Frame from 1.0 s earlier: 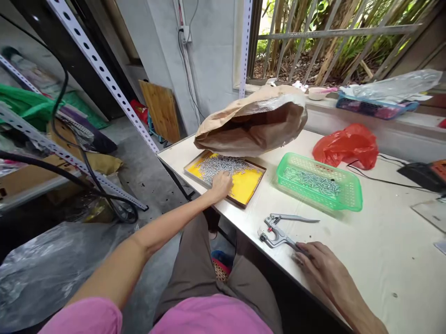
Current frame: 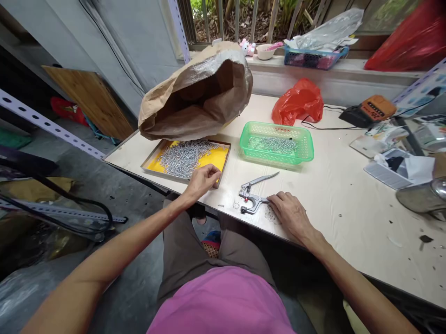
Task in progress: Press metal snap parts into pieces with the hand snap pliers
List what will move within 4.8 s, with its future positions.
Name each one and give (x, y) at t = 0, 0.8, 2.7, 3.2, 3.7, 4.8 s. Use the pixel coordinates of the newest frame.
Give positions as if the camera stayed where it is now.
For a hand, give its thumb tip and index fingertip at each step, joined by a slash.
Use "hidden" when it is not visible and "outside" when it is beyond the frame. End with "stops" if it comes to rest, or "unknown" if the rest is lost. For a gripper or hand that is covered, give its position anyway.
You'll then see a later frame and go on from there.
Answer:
small silver metal piece: (220, 172) hidden hidden (209, 197) (244, 201) (247, 201)
left hand: (219, 173)/(218, 176) (211, 273)/(214, 276) (208, 313)/(219, 302) (211, 204)/(213, 203) (247, 201)/(241, 206) (253, 204)/(245, 210)
right hand: (272, 204)/(269, 202) (216, 212)/(220, 213) unknown

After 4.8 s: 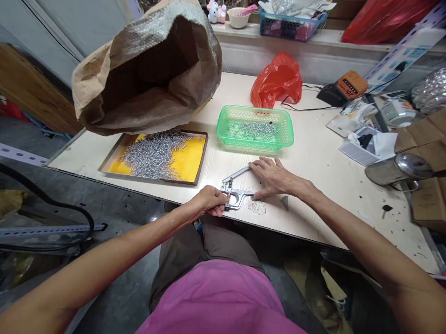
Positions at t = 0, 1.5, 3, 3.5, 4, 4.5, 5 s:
metal hand snap pliers: (242, 190) (245, 182) (230, 191) (235, 187) (242, 189) stops
small silver metal piece: hidden hidden hidden (202, 168) (229, 193) stops
left hand: (234, 199)/(226, 207) (246, 185)/(246, 185) unknown
right hand: (253, 198)/(247, 165) (248, 187)/(251, 183) (253, 138)/(251, 132) (247, 192)/(245, 196) (255, 194)/(253, 197) stops

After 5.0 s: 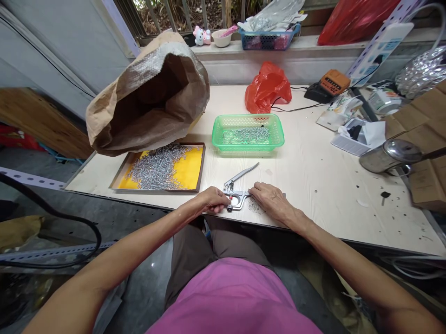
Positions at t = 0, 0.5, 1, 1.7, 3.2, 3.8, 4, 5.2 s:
metal hand snap pliers: (241, 192) (242, 194) (251, 191) (249, 188) (211, 194) (211, 194) (211, 194) (238, 197)
small silver metal piece: hidden hidden hidden hidden hidden (165, 170) (162, 171) (226, 199)
left hand: (232, 203)/(224, 207) (234, 205)/(225, 210) (249, 201)/(250, 183) (249, 196)/(253, 189) (181, 160)/(181, 164) (169, 169)/(171, 173) (169, 170)/(166, 179) (231, 200)/(225, 203)
right hand: (254, 196)/(252, 198) (252, 199)/(248, 171) (254, 200)/(253, 183) (256, 194)/(253, 182) (243, 162)/(241, 160) (167, 166)/(168, 170) (165, 169)/(164, 171) (255, 200)/(252, 197)

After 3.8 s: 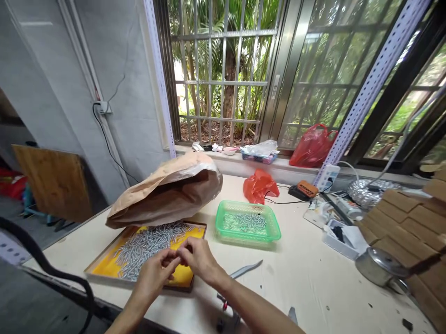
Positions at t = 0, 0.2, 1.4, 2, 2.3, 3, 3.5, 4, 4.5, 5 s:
metal hand snap pliers: (236, 292) (236, 292) (250, 306) (253, 303) (251, 302) (262, 297) (259, 296) (246, 314) (235, 303) (233, 304)
small silver metal piece: (178, 254) (175, 255) (232, 307) (233, 310) (232, 311) hidden hidden hidden hidden hidden
left hand: (185, 255)/(181, 259) (184, 256)/(175, 266) (238, 311)/(230, 315) (239, 319)/(231, 319) (238, 318)/(229, 318) (260, 315)/(257, 286) (261, 311)/(261, 304) outside (178, 253)/(179, 255) (186, 240)/(186, 242)
right hand: (180, 250)/(179, 255) (178, 253)/(176, 256) (268, 315)/(262, 309) (262, 322)/(259, 279) (260, 318)/(253, 268) (269, 320)/(265, 292) (268, 310)/(267, 294) (236, 303)/(233, 301) (222, 322)/(221, 329) (219, 314)/(219, 321)

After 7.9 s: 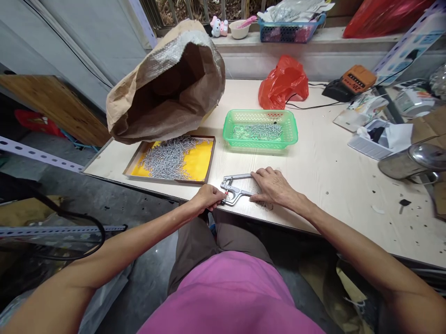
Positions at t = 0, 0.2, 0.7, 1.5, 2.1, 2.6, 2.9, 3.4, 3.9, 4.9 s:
metal hand snap pliers: (241, 190) (241, 191) (242, 188) (250, 184) (242, 192) (238, 191) (236, 194) (238, 191) (241, 189) (242, 188)
left hand: (230, 195)/(221, 202) (229, 196)/(222, 201) (237, 196)/(238, 183) (249, 190)/(247, 183) (257, 206)/(262, 200) (241, 195)/(246, 189) (186, 154)/(188, 157) (188, 150)/(191, 152) (229, 192)/(228, 195) (232, 196)/(223, 199)
right hand: (250, 200)/(252, 179) (250, 203)/(252, 177) (251, 197)/(247, 177) (253, 188)/(256, 183) (233, 185)/(231, 185) (229, 147)/(229, 147) (256, 130)/(257, 121) (249, 198)/(246, 197) (255, 194)/(254, 196) (253, 197)/(252, 170)

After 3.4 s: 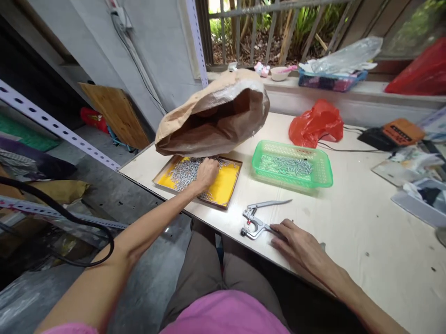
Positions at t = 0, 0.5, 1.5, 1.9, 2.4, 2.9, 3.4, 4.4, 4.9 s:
metal hand snap pliers: (263, 224) (266, 222) (266, 221) (267, 222) (278, 223) (278, 216) (265, 225) (264, 223) (266, 221)
left hand: (218, 169)/(220, 171) (254, 222)/(251, 225) (255, 227)/(247, 229) (258, 226)/(256, 218) (277, 231)/(275, 216) (279, 228)/(282, 222) (285, 256)/(289, 251) (208, 180)/(209, 184) (254, 218)/(250, 223)
right hand: (277, 236)/(271, 233) (283, 233)/(279, 234) (279, 235)/(280, 203) (280, 232)/(282, 219) (283, 231)/(288, 223) (284, 223)/(286, 215) (257, 213)/(253, 212) (285, 180)/(282, 175) (276, 228)/(275, 230)

